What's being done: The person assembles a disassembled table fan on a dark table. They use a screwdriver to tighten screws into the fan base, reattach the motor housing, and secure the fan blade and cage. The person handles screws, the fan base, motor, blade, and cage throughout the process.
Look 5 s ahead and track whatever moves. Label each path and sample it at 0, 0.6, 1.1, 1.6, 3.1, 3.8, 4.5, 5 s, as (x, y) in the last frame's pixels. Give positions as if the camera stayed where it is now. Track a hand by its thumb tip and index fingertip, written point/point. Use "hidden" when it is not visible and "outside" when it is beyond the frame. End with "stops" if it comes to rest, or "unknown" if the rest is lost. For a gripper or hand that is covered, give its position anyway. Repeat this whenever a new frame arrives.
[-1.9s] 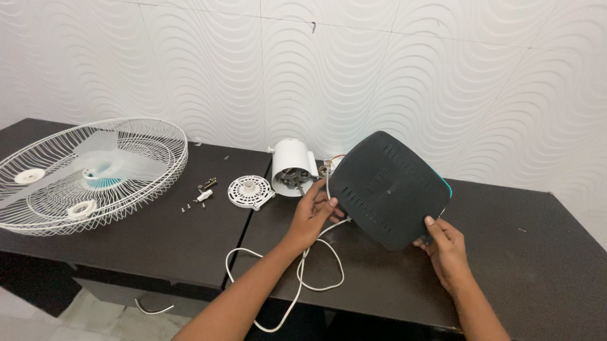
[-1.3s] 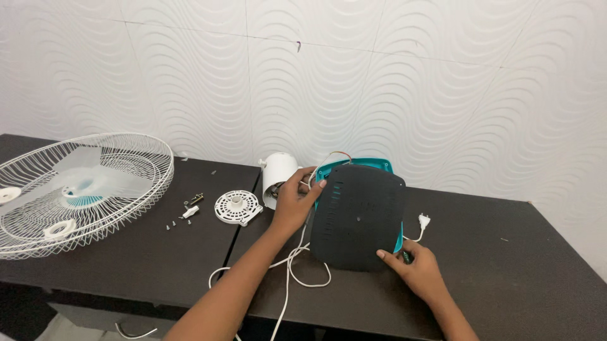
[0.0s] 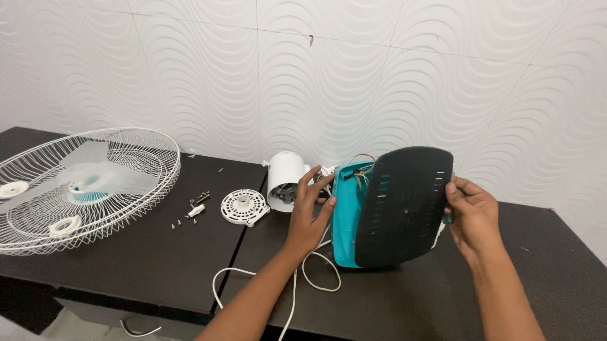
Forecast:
black base cover plate: (404, 208) (381, 215) (380, 215) (378, 215) (378, 216) (367, 228) (363, 226) (359, 220)
teal fan base: (347, 213) (339, 211) (337, 205) (337, 195) (362, 166) (358, 175) (354, 169) hidden
green-handled screwdriver: (449, 214) (432, 206) (434, 197) (439, 209) (434, 212) (433, 208) (417, 186) hidden
left hand: (335, 196)/(334, 175) (336, 199)/(335, 178) (336, 200)/(334, 177) (342, 206)/(335, 176) (343, 212)/(338, 187) (330, 208)/(334, 186) (326, 198)/(332, 187) (321, 192)/(326, 187)
right hand: (446, 185)/(440, 179) (423, 196)/(420, 193) (422, 195)/(420, 191) (419, 195)/(420, 190) (414, 206)/(416, 198) (414, 208)/(412, 191) (395, 179)/(393, 173) (404, 210)/(386, 214)

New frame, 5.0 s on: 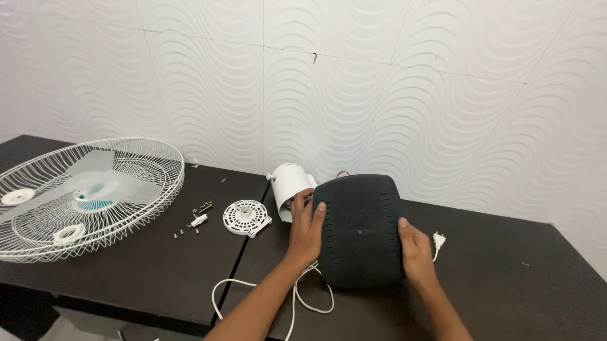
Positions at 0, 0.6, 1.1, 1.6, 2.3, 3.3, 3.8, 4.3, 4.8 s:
black base cover plate: (359, 231) (359, 226) (382, 213) (377, 218) (379, 225) stops
green-handled screwdriver: hidden hidden hidden hidden (424, 234) (336, 250) (303, 266) (307, 269) (371, 253)
small silver screw: (197, 230) (197, 230) (197, 230) (197, 230) (197, 230) hidden hidden (234, 227) (345, 232)
left hand: (322, 203)/(327, 199) (326, 207)/(326, 197) (355, 252)/(347, 242) (346, 235)/(344, 230) (349, 243)/(342, 236) (216, 227)/(215, 214) (197, 234)/(199, 218) (239, 229)/(237, 209) (342, 233)/(336, 207)
right hand: (404, 222)/(386, 226) (403, 232)/(388, 248) (422, 227)/(407, 254) (418, 231)/(404, 256) (420, 235)/(405, 234) (326, 249)/(340, 214) (291, 263)/(286, 246) (292, 263)/(290, 245) (348, 239)/(349, 229)

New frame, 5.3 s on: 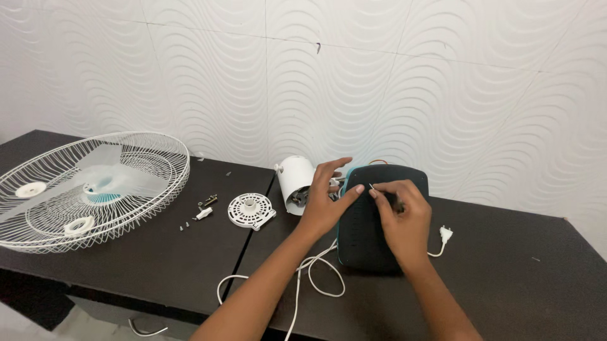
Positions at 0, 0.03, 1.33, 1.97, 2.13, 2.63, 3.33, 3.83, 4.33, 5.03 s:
green-handled screwdriver: (397, 207) (397, 205) (347, 186) (359, 189) (359, 190) (367, 184) (383, 199) (366, 190) (363, 189) (355, 184)
small silver screw: (372, 187) (371, 185) (347, 177) stops
left hand: (357, 190)/(349, 167) (358, 188)/(352, 164) (344, 191)/(346, 170) stops
right hand: (373, 194)/(376, 190) (372, 190)/(376, 186) (357, 183)/(349, 178) (345, 184)/(352, 181) (345, 184)/(350, 179) (350, 188)/(360, 175) (374, 200)/(378, 192) (373, 199)/(370, 191) (369, 197)/(365, 188) (356, 189)/(369, 192)

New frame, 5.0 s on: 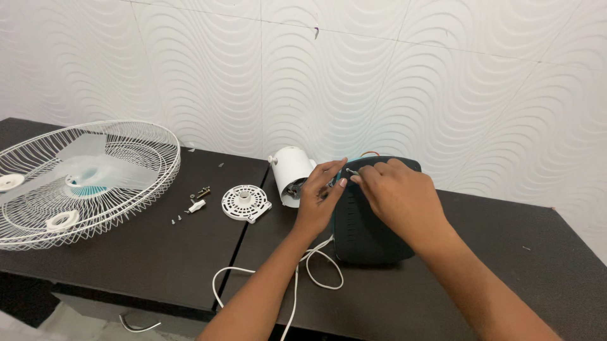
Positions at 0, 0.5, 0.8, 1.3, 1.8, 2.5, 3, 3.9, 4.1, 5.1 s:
right hand: (358, 178)/(371, 181) (359, 179)/(374, 178) (373, 181)/(377, 168) (365, 174)/(380, 171) (364, 182)/(373, 178) (362, 182)/(366, 160) (356, 174)/(381, 179) (353, 172)/(380, 182) (359, 177)/(369, 162) (372, 174)/(369, 162)

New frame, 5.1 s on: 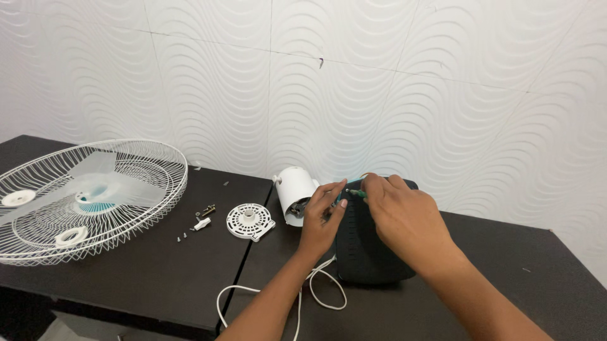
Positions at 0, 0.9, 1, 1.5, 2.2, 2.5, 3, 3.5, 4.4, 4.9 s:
teal fan base: (340, 196) (342, 195) (341, 196) (341, 196) (341, 197) (341, 198) (341, 198) (339, 199) (355, 181) (355, 181)
right hand: (377, 198)/(374, 186) (362, 205)/(367, 199) (362, 203)/(367, 198) (364, 202)/(370, 200) (368, 199)/(372, 198) (371, 196)/(372, 196) (369, 205)/(375, 195) (361, 200)/(382, 210) (357, 201)/(376, 207) (366, 211)/(374, 195)

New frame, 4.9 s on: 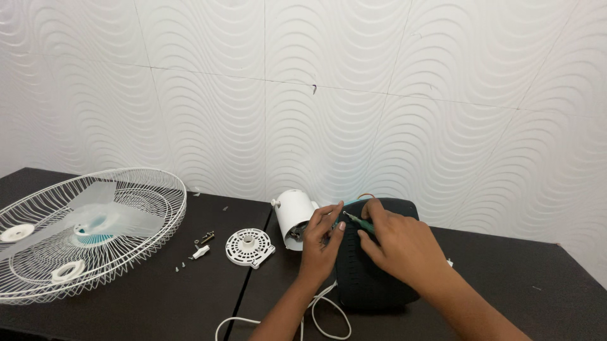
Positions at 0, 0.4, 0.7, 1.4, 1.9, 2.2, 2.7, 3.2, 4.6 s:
teal fan base: (351, 203) (350, 201) (349, 203) (351, 203) (353, 203) (340, 218) stops
right hand: (362, 233)/(370, 216) (372, 233)/(363, 217) (356, 227)/(372, 235) (379, 233)/(367, 212) (365, 224)/(372, 232) (371, 231)/(377, 219) (383, 234)/(367, 212) (366, 219)/(371, 229) (362, 213)/(365, 216)

